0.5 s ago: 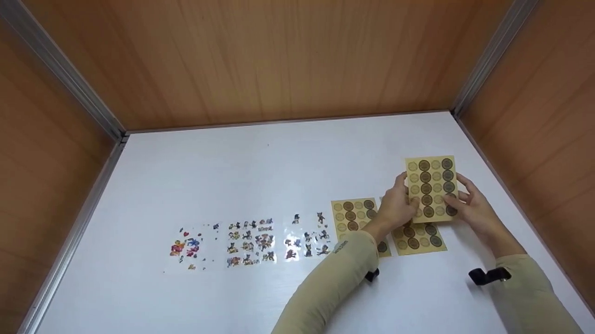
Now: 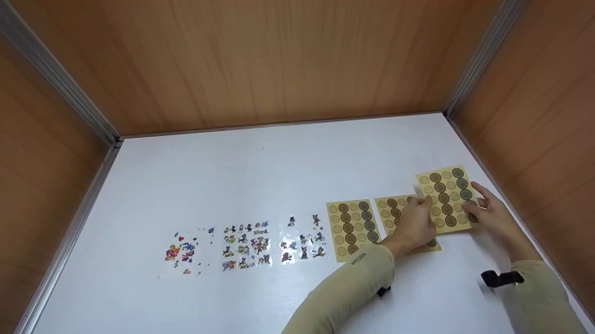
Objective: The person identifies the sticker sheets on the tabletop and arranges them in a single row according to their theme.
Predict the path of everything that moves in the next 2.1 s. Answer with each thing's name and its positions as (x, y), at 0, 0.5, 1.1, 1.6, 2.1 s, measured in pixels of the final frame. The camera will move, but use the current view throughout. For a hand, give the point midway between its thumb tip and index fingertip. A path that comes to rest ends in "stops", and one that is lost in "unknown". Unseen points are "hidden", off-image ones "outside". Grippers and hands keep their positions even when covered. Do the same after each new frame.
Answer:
yellow sheet of round stickers: (448, 199) (453, 211) (448, 214) (451, 217) (451, 218)
left hand: (427, 210) (434, 236) (434, 240) (435, 237) (435, 235)
right hand: (463, 193) (467, 204) (459, 208) (458, 216) (458, 216)

